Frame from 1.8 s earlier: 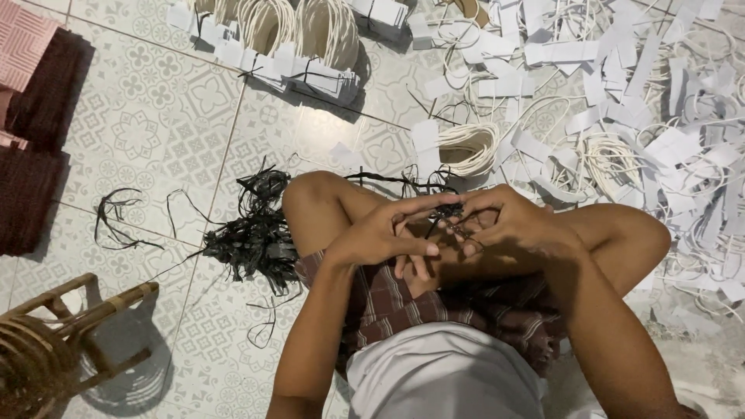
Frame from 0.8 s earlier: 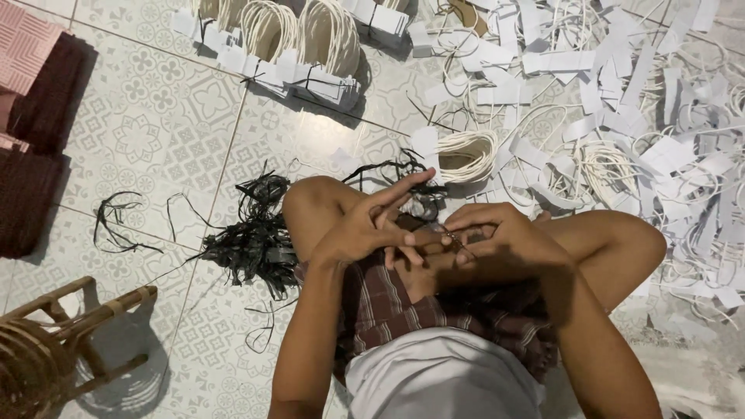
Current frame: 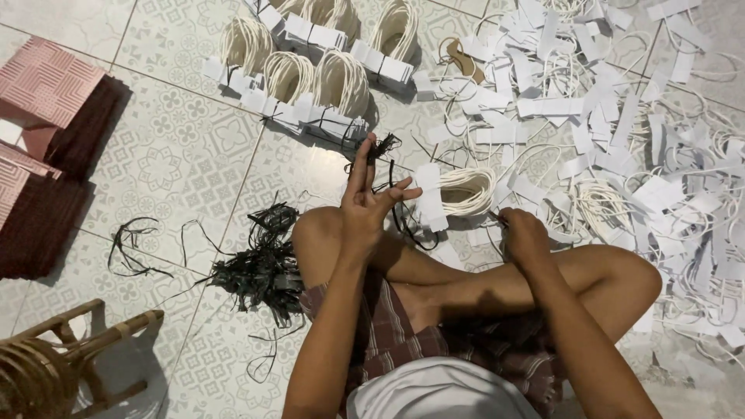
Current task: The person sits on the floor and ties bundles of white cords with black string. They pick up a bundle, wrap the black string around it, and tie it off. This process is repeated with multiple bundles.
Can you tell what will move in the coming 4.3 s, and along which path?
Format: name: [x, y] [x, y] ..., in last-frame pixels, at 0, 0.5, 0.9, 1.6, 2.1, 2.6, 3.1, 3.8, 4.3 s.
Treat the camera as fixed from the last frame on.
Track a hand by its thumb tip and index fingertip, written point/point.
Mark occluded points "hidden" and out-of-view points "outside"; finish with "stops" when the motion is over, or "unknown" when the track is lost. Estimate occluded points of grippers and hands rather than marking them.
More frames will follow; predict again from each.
small metal scissors: [501, 221] [522, 180] [401, 144] [410, 150] stops
length of black string: [403, 226] [397, 220] [377, 202] [362, 201] [493, 208] [481, 238] [460, 259] [408, 223] [416, 226]
tangled bunch of black strings: [372, 150] [332, 150] [328, 154] [324, 161] [273, 228] stops
left hand: [399, 188]/[366, 141] [353, 178]/[315, 140] [349, 171]/[308, 136] [346, 182]/[302, 140] [243, 280]/[244, 277] [317, 292]/[315, 282] [441, 263]/[458, 254] [369, 211]/[372, 208] [364, 201]/[368, 197]
right hand: [506, 229]/[501, 217] [519, 191]/[523, 168] [406, 154]/[403, 145] [377, 218]/[371, 220] [495, 223]/[486, 208] [487, 252]/[481, 238] [460, 264]/[454, 267] [450, 242]/[452, 244] [462, 244]/[465, 236]

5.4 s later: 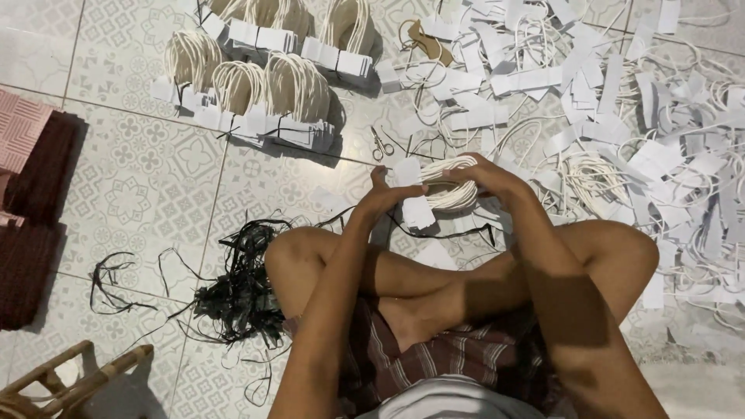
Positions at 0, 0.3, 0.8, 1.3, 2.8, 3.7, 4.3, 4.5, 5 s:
bundle of white cord handles with paper tabs: [434, 189] [434, 187] [442, 189] [440, 229] [426, 205] [428, 220] stops
left hand: [429, 186]/[384, 169] [431, 183]/[392, 177] [444, 184]/[399, 173] [436, 224]/[402, 193] [420, 211]/[392, 179] [416, 225]/[395, 189] stops
right hand: [432, 167]/[450, 156] [443, 171]/[447, 162] [461, 174]/[462, 168] [464, 224]/[478, 210] [432, 205]/[433, 216] [433, 230]/[436, 239] [431, 230]/[433, 240] [431, 227]/[431, 237] [432, 237]/[438, 244]

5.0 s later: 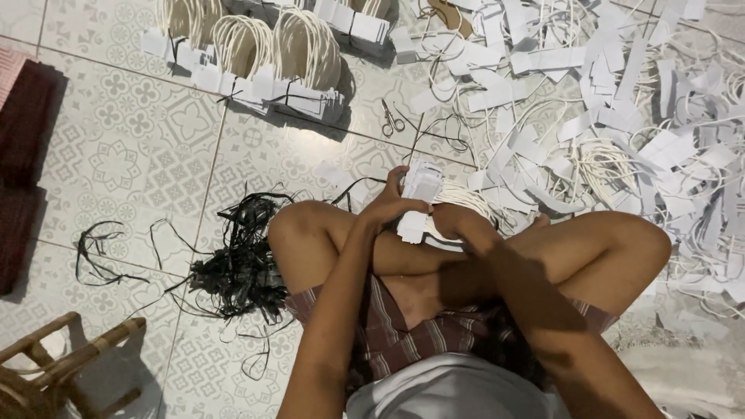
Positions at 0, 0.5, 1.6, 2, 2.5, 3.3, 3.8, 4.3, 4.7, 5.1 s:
bundle of white cord handles with paper tabs: [439, 201] [441, 202] [440, 202] [435, 204] [430, 207] [434, 204] [432, 207] [444, 217] [460, 234] [460, 234]
length of black string: [364, 179] [364, 179] [364, 179] [364, 179] [364, 179] [369, 191] [367, 205] [439, 195] [401, 191] [400, 189]
left hand: [431, 206]/[407, 170] [437, 210]/[409, 172] [438, 206]/[411, 172] [439, 209]/[411, 174] [437, 206]/[412, 175] [435, 205]/[412, 175] [440, 208]/[412, 177] [434, 200]/[406, 177] [390, 184]/[393, 180] [378, 186]/[376, 186]
right hand: [438, 219]/[443, 227] [442, 220]/[447, 225] [447, 219]/[439, 215] [443, 216]/[436, 218] [443, 217]/[435, 220] [439, 223]/[445, 227] [449, 216]/[442, 217] [437, 206]/[431, 197] [437, 199]/[430, 192] [438, 199]/[431, 193]

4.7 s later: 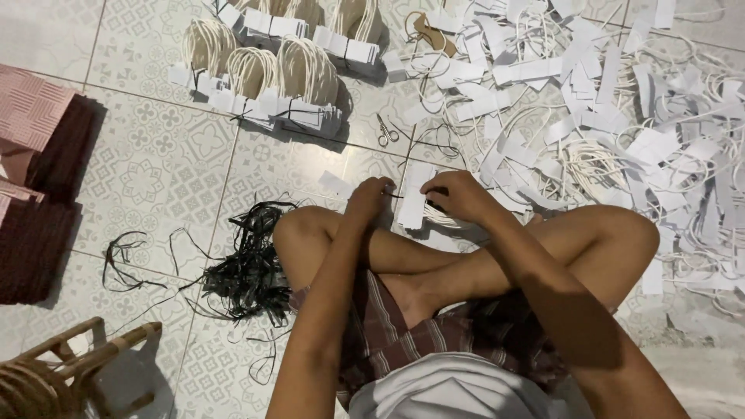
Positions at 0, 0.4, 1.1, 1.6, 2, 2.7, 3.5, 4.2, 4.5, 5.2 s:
length of black string: [399, 196] [399, 194] [425, 198] [428, 198] [441, 206] [425, 190] [429, 205] [425, 204] [416, 202] [420, 198]
left hand: [388, 188]/[391, 186] [377, 191]/[376, 192] [403, 193]/[388, 200] [418, 204]/[405, 210] [424, 211]/[411, 216] [395, 204]/[393, 197] [424, 208]/[416, 200] [418, 207]/[416, 189] [416, 190]/[417, 200] [410, 197]/[402, 193]
right hand: [428, 195]/[422, 190] [429, 195]/[423, 190] [433, 202]/[423, 194] [431, 199]/[426, 193] [439, 204]/[433, 197] [428, 198]/[426, 191] [420, 210]/[414, 202] [437, 209]/[436, 205] [423, 204]/[427, 205] [439, 206]/[440, 207]

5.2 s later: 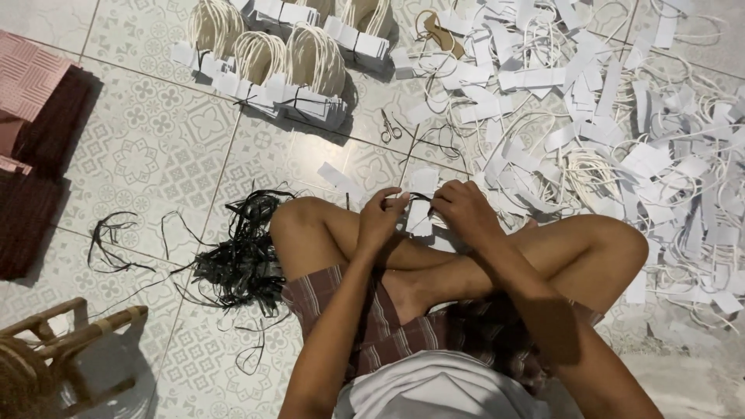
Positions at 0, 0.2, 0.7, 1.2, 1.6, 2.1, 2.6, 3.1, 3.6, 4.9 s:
left hand: [410, 195]/[401, 191] [412, 190]/[406, 191] [412, 187]/[407, 194] [383, 185]/[384, 185] [384, 194]/[390, 193] [412, 197]/[416, 198] [417, 190]/[419, 194] [410, 196]/[410, 198] [408, 200]/[409, 199] [426, 204]/[426, 202]
right hand: [437, 206]/[438, 207] [428, 205]/[428, 207] [425, 204]/[424, 205] [437, 206]/[440, 209] [445, 209]/[440, 206] [433, 201]/[430, 207] [435, 196]/[433, 195] [439, 178]/[438, 179] [431, 188]/[432, 187] [445, 185]/[439, 180]

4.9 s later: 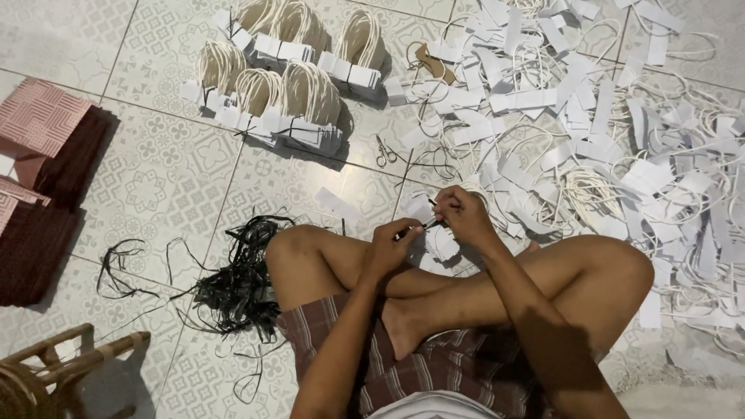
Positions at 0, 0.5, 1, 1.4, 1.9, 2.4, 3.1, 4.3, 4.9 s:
left hand: [421, 226]/[422, 224] [423, 230]/[414, 220] [429, 244]/[421, 230] [429, 234]/[428, 221] [434, 220]/[435, 213] [427, 217]/[428, 214] [421, 222]/[421, 223] [429, 220]/[423, 224] [428, 221]/[428, 227]
right hand: [441, 207]/[435, 201] [431, 214]/[425, 212] [443, 212]/[427, 210] [445, 208]/[435, 202] [439, 206]/[431, 200] [433, 223]/[429, 210] [429, 214]/[432, 213] [430, 225]/[433, 207] [432, 225]/[437, 207]

